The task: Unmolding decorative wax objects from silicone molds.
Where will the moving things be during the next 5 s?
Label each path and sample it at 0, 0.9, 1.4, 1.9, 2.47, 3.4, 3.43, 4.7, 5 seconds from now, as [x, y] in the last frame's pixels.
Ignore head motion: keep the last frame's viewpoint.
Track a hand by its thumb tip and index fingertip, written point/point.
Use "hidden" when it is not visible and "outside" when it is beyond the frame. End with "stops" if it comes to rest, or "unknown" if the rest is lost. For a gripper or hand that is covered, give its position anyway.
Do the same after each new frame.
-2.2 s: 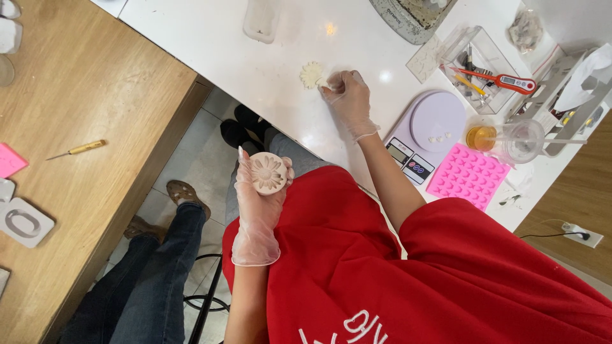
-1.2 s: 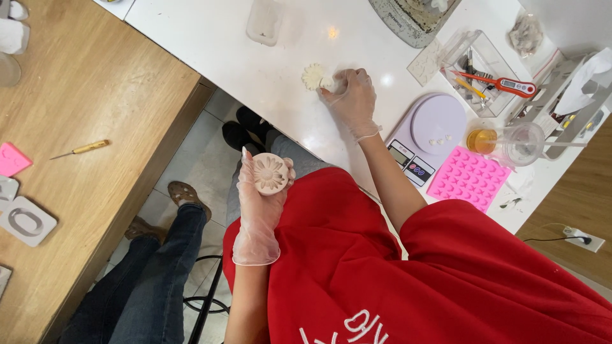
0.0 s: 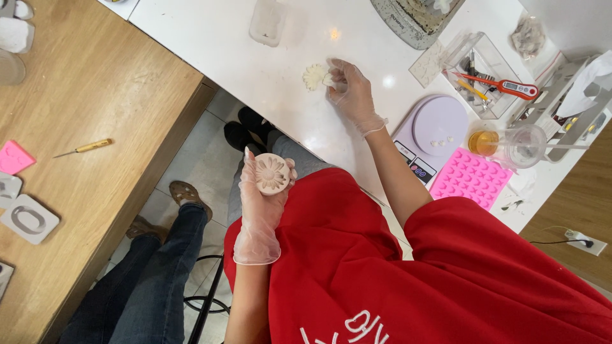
round beige silicone flower mold: [271, 174] [270, 174] [268, 173] [266, 172] [258, 144] [146, 216] [145, 219] [206, 212] [198, 205]
left hand: [245, 153]/[271, 154] [239, 149]/[270, 159] [238, 150]/[269, 161] [233, 149]/[267, 159] [212, 125]/[271, 124] [81, 243]/[156, 232] [80, 245]/[156, 232] [158, 198]/[199, 211] [159, 179]/[200, 195]
right hand: [332, 93]/[334, 62] [330, 93]/[326, 63] [330, 92]/[327, 61] [330, 89]/[330, 55] [282, 127]/[280, 116] [184, 183]/[175, 193] [183, 185]/[173, 195] [186, 177]/[177, 170] [178, 168]/[168, 168]

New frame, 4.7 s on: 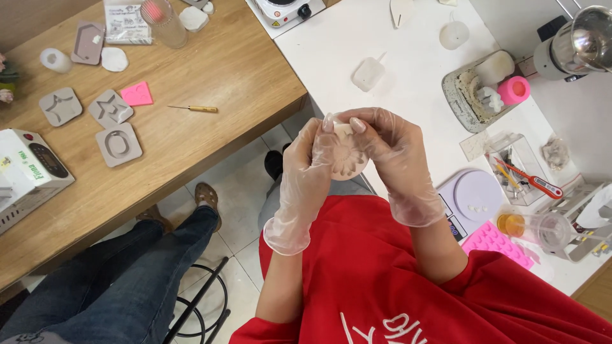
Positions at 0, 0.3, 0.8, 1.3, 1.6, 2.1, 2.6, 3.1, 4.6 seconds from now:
round beige silicone flower mold: [345, 152] [335, 148] [334, 150] [334, 147] [333, 140] [337, 136] [356, 140] [369, 143] [333, 83]
left hand: [327, 126]/[341, 149] [320, 121]/[332, 146] [317, 119]/[328, 151] [317, 118]/[331, 148] [309, 110]/[333, 137] [325, 125]/[338, 137] [343, 141]/[350, 147] [355, 146]/[358, 148] [367, 143]/[382, 110]
right hand: [345, 123]/[337, 118] [340, 116]/[339, 111] [334, 127]/[328, 118] [338, 133]/[329, 125] [331, 136]/[329, 124] [330, 133]/[333, 126] [352, 141]/[358, 136] [370, 150]/[378, 144] [380, 131]/[383, 126]

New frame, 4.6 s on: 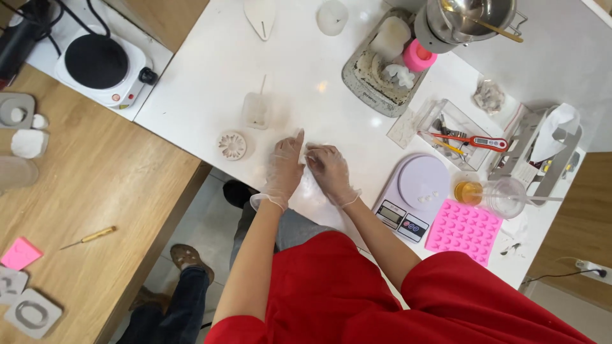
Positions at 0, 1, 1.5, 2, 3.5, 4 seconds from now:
small white wax piece: hidden [295, 139] [137, 114] outside [68, 244] [91, 242]
left hand: [302, 169]/[302, 131] outside unknown
right hand: [306, 159]/[306, 155] [300, 140]/[301, 135] [160, 101]/[155, 80] outside [34, 274]/outside [140, 126]/[128, 73]

